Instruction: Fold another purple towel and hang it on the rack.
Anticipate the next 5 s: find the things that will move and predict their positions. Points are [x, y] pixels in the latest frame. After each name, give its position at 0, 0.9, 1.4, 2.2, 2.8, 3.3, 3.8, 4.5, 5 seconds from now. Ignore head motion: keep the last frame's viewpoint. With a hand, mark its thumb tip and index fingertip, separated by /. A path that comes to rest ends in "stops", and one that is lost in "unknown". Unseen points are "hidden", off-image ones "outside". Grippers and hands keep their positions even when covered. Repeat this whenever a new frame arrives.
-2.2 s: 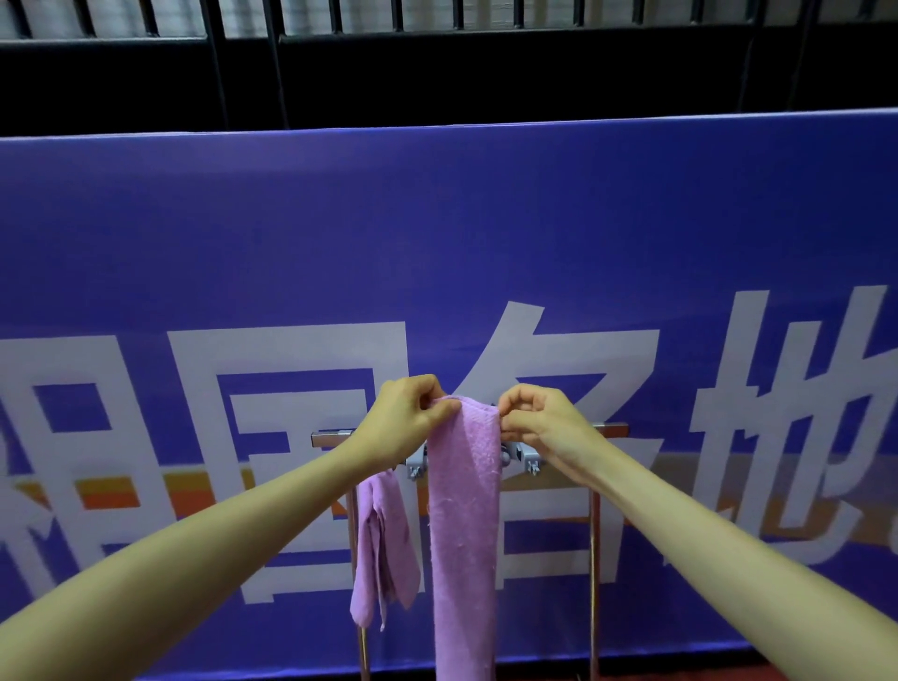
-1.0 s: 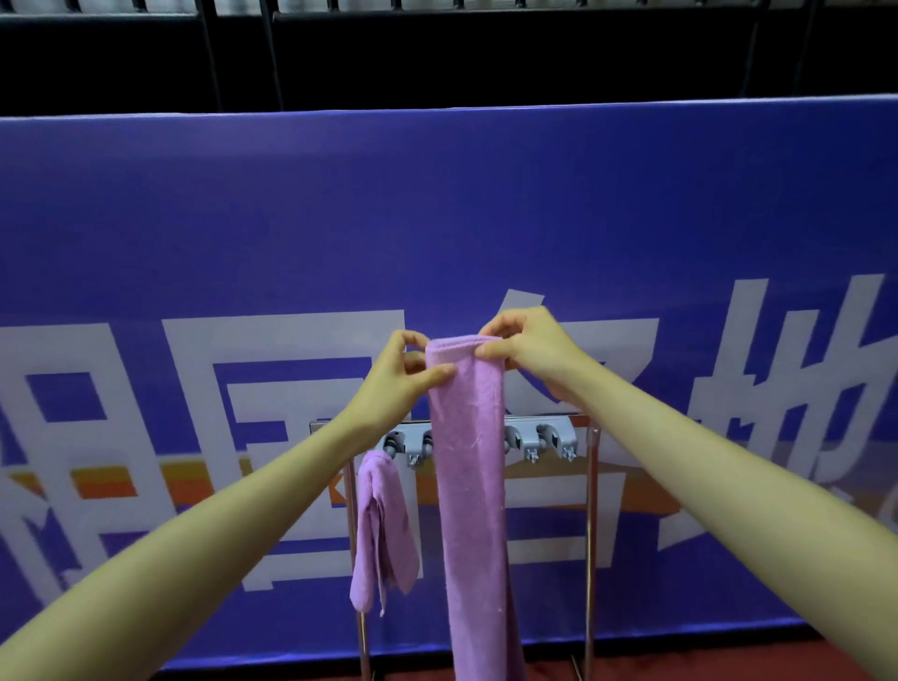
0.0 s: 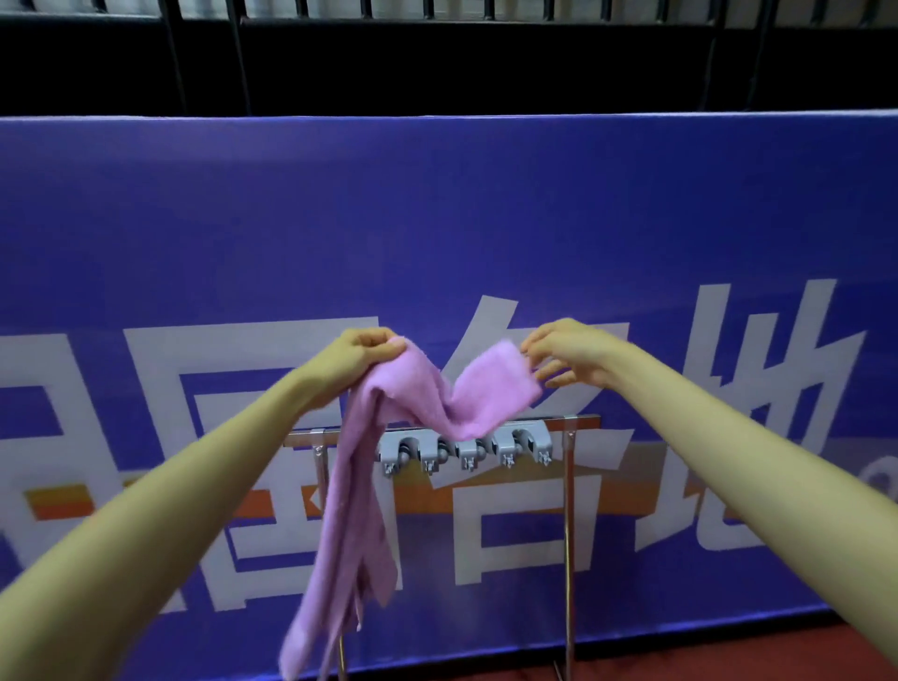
purple towel: [379, 407] [393, 434] [410, 446] [477, 441] [501, 470] [515, 436] [476, 476] [439, 453] [425, 454]
left hand: [408, 345]/[407, 361] [412, 387]/[397, 411] [394, 424]/[364, 440] [474, 509]/[457, 422] [499, 483]/[442, 430] [477, 476]/[484, 442] [416, 457]/[420, 449] [348, 427]/[375, 414] [376, 480]/[382, 463]
right hand: [532, 367]/[524, 359] [442, 379]/[448, 382] [489, 436]/[504, 449] [471, 394]/[468, 410] [467, 381]/[471, 398] [489, 377]/[490, 393] [502, 407]/[502, 423] [481, 461]/[486, 462] [464, 388]/[466, 392]

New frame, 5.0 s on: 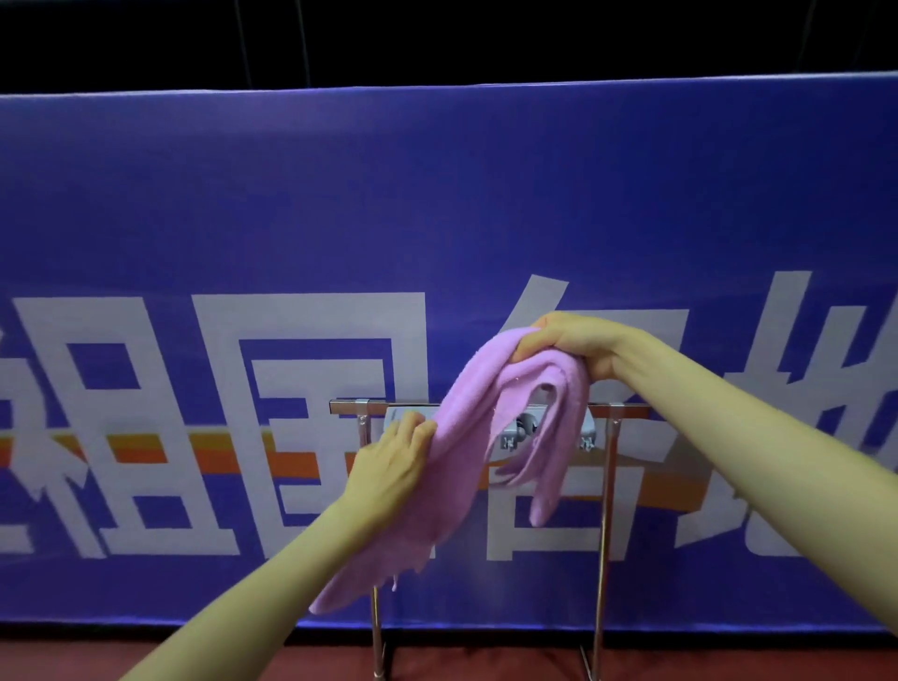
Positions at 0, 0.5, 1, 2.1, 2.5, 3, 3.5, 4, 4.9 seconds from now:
purple towel: [470, 428] [567, 438] [518, 424] [475, 451] [485, 465] [471, 478] [429, 462] [425, 483] [437, 491]
left hand: [421, 450]/[427, 433] [487, 408]/[495, 401] [506, 372]/[526, 388] [487, 404]/[470, 415] [474, 426]/[473, 437] [453, 455]/[441, 459] [418, 430]/[405, 435] [421, 435]/[412, 433] [422, 425]/[433, 427]
right hand: [513, 365]/[516, 369] [545, 360]/[547, 363] [567, 364]/[573, 361] [501, 430]/[497, 441] [514, 433]/[515, 440] [498, 457]/[496, 460] [445, 436]/[442, 434] [449, 438]/[453, 444] [485, 437]/[474, 435]

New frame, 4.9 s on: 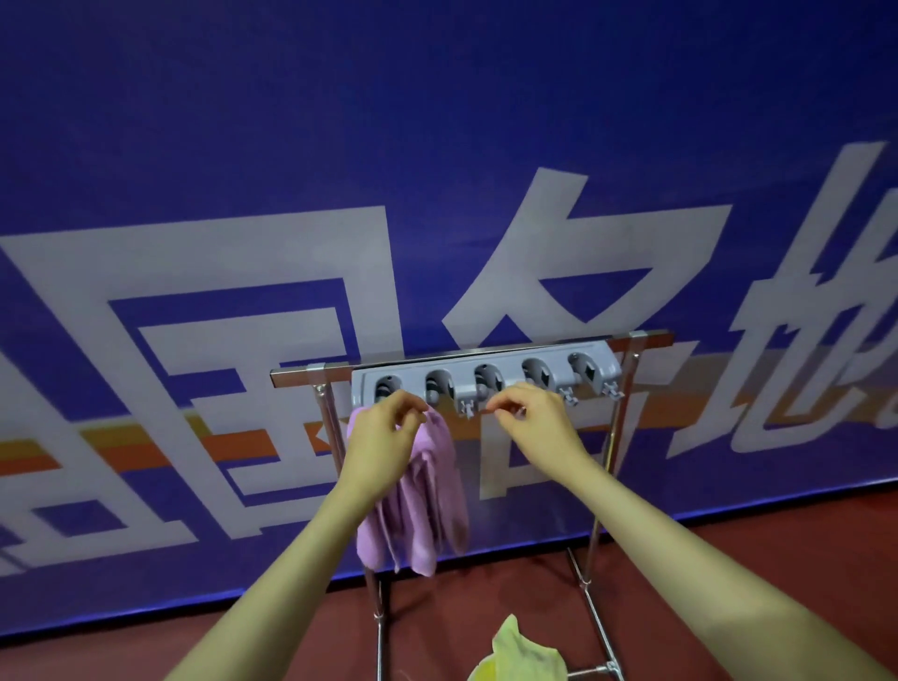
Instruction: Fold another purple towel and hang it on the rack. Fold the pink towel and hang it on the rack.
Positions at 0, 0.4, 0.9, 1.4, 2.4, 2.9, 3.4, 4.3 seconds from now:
pink towel: hidden outside outside outside outside outside outside [548, 646]
left hand: [412, 409]/[427, 409] [519, 487]/[539, 483] [554, 519]/[583, 524] [503, 594]/[521, 600] outside outside outside [504, 598]/[513, 596]
right hand: [500, 412]/[485, 410] [614, 474]/[609, 475] [671, 524]/[662, 524] [584, 583]/[576, 578] outside outside outside [600, 586]/[596, 589]

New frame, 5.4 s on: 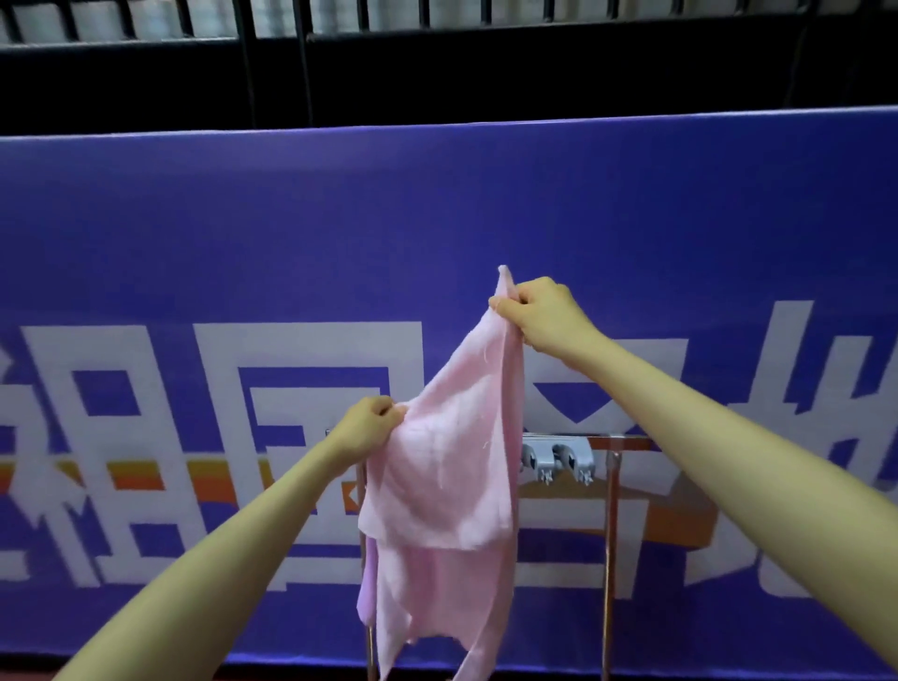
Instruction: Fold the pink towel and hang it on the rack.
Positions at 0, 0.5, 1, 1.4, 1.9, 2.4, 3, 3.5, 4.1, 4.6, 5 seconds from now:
pink towel: [449, 484] [499, 495] [516, 484] [499, 496] [494, 497] [488, 494] [443, 504] [426, 508] [470, 520] [481, 526] [484, 528]
left hand: [403, 405]/[392, 426] [473, 391]/[475, 412] [483, 398]/[468, 414] [443, 338]/[432, 350] [412, 359]/[452, 376] [430, 364]/[428, 366] [459, 330]/[417, 345] [446, 348]/[405, 347] [443, 375]/[409, 385] [442, 379]/[429, 389] [427, 389]/[415, 405]
right hand: [497, 301]/[522, 323] [484, 313]/[487, 329] [534, 307]/[528, 321] [535, 319]/[549, 331] [553, 328]/[543, 335] [538, 328]/[537, 332] [500, 384]/[505, 396] [478, 425]/[492, 430] [523, 387]/[539, 402] [535, 390]/[563, 405] [528, 392]/[560, 400]

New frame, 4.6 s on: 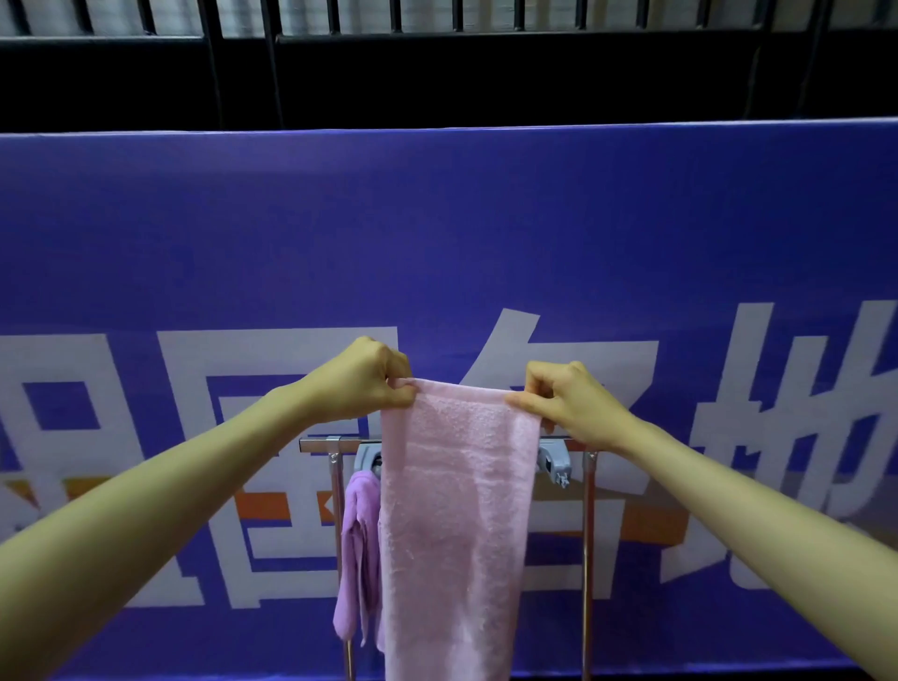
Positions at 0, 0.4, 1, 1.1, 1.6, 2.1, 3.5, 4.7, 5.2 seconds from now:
pink towel: [455, 534] [458, 536] [457, 535] [460, 536] [479, 533] [455, 544] [453, 543] [476, 470] [466, 481]
left hand: [414, 385]/[401, 396] [398, 395]/[386, 412] [403, 411]/[442, 395] [402, 419]/[460, 418] [432, 425]/[458, 433] [460, 421]/[441, 420] [445, 399]/[425, 402] [460, 479]/[468, 487] [486, 486]/[446, 447]
right hand: [508, 394]/[536, 408] [501, 397]/[533, 404] [510, 390]/[530, 383] [505, 388]/[526, 378] [494, 388]/[519, 379] [493, 420]/[512, 410] [491, 408]/[478, 407] [514, 246]/[507, 247] [525, 275]/[517, 273]

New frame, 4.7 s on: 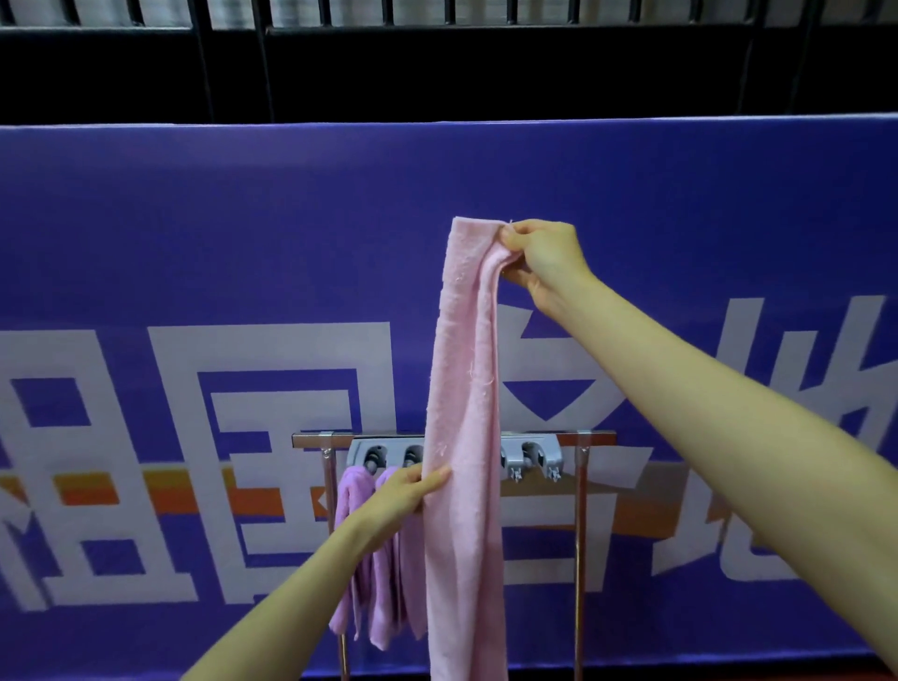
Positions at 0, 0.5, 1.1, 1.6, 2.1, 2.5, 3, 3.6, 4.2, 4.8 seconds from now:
pink towel: [464, 463] [455, 475] [518, 477] [492, 478] [492, 494] [508, 500] [493, 500] [490, 500] [411, 461] [383, 478]
left hand: [450, 473]/[458, 481] [475, 479]/[436, 441] [506, 459]/[494, 450] [466, 448]/[461, 434] [513, 476]/[497, 484] [491, 474]/[489, 479] [506, 477]/[492, 483] [465, 485]/[449, 503] [379, 435]/[378, 442] [369, 364]/[377, 377]
right hand: [503, 240]/[495, 241] [514, 269]/[506, 267] [522, 283]/[515, 282] [555, 281]/[547, 278] [534, 294]/[523, 292] [541, 295]/[531, 294] [541, 296]/[530, 295] [570, 307]/[556, 304] [580, 365]/[570, 360] [495, 418]/[488, 419]

